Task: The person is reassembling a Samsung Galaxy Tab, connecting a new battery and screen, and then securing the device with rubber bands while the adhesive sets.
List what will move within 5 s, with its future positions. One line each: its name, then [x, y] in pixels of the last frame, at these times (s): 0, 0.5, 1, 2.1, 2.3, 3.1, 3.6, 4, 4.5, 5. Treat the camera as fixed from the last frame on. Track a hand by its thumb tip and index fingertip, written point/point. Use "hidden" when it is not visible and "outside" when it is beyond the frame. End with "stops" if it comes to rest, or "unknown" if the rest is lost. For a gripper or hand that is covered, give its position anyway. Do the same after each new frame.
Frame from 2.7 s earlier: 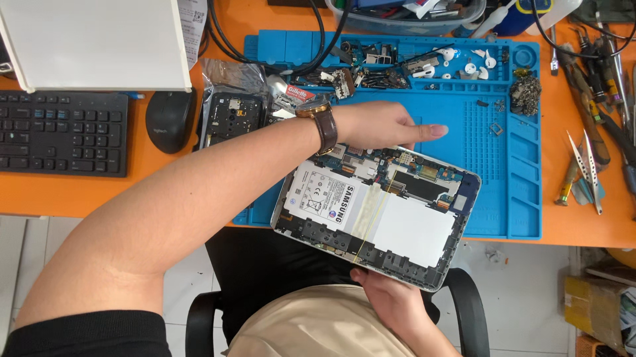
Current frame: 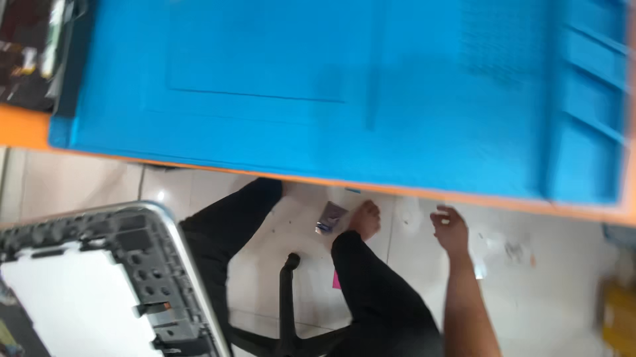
white Samsung tablet: hidden hidden [239, 180] [230, 342] [211, 351] [208, 289] [174, 273] [166, 272] [261, 239] [458, 85]
yellow rubber band: hidden hidden [268, 199] [236, 352] outside [213, 288] [175, 267] [167, 258] [266, 235] [451, 142]
yellow rubber band: hidden hidden hidden [283, 236] [254, 224] [226, 281] [181, 267] [173, 252] [287, 226] [497, 104]
right hand: [426, 216]/[434, 214] [390, 214]/[392, 213] [491, 200]/[486, 197] [252, 276]/[296, 251] [273, 254]/[298, 234] outside outside/[269, 329] [333, 275]/[258, 271] [337, 257]/[304, 234] [404, 250]/[512, 231]

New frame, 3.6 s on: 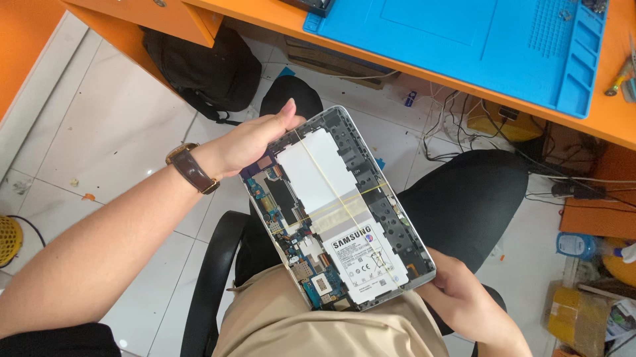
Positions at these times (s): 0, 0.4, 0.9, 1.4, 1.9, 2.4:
white Samsung tablet: [336, 210] [329, 208] [379, 203] [580, 110] outside [535, 120]
yellow rubber band: [338, 205] [332, 198] [384, 200] [566, 145] outside [527, 117]
yellow rubber band: [343, 206] [338, 194] [406, 194] [608, 125] outside [493, 155]
left hand: [294, 110]/[323, 136] [280, 101]/[324, 134] [377, 54]/[410, 100] [387, 120]/[400, 103] [461, 104]/[586, 135] [377, 139]/[400, 112]
right hand: [406, 285]/[389, 268] [454, 228]/[386, 222] [455, 216]/[417, 202] [520, 209]/[580, 210] outside [536, 187]/[561, 177]

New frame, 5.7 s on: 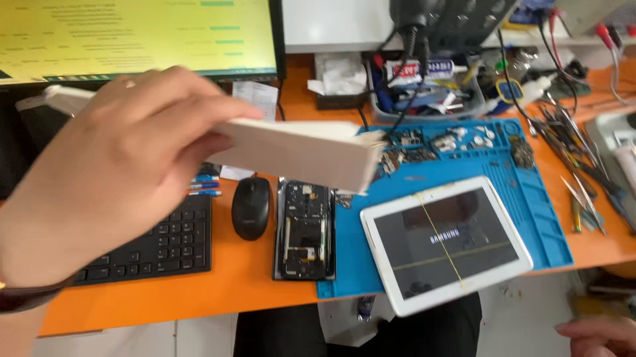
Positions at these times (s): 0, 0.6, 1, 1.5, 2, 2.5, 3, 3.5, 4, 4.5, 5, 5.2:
white folding tablet case: [248, 141] [451, 111] [411, 133] stops
black computer mouse: [251, 207] [251, 207] [251, 207] [251, 207] [251, 207] [276, 195] [276, 202] [268, 206] [263, 207] [265, 204] stops
left hand: [218, 146]/[248, 116] [446, 98]/[481, 70] [279, 184]/[288, 151] [309, 314]/[288, 261] outside/[185, 292] [97, 257]/[58, 230] [99, 263]/[65, 232] [99, 266]/[68, 235] [94, 267]/[65, 238] [88, 269]/[60, 242] [93, 270]/[65, 242] [93, 269]/[66, 241]

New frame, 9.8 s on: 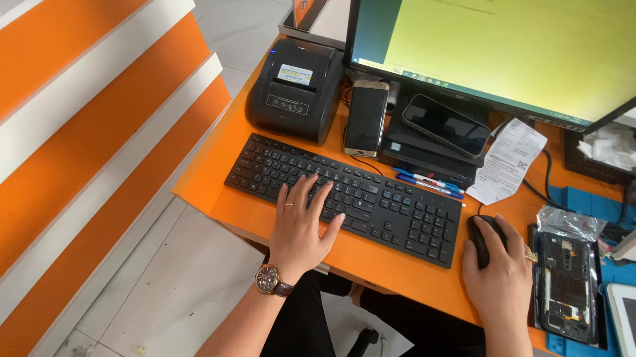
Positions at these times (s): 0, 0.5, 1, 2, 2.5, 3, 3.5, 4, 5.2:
right hand: [472, 248]/[476, 224] [473, 248]/[477, 224] [471, 249]/[478, 222] [477, 247]/[490, 225] [478, 247]/[489, 226] [479, 252]/[490, 229] [475, 247]/[487, 225] [474, 249]/[484, 226] [471, 253]/[476, 229]

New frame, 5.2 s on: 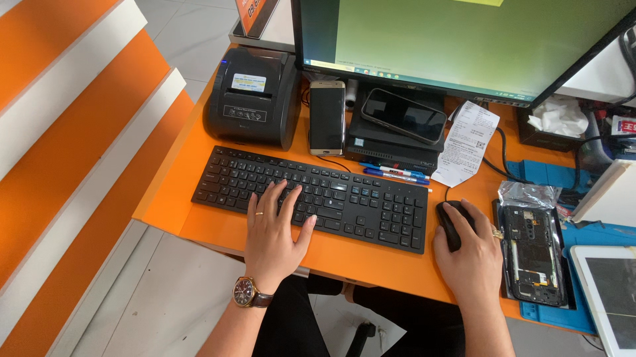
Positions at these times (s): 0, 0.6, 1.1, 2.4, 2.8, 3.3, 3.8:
right hand: [443, 234]/[445, 211] [446, 233]/[449, 209] [441, 234]/[443, 210] [443, 230]/[446, 209] [449, 232]/[460, 209] [442, 237]/[452, 212] [449, 235]/[459, 212]

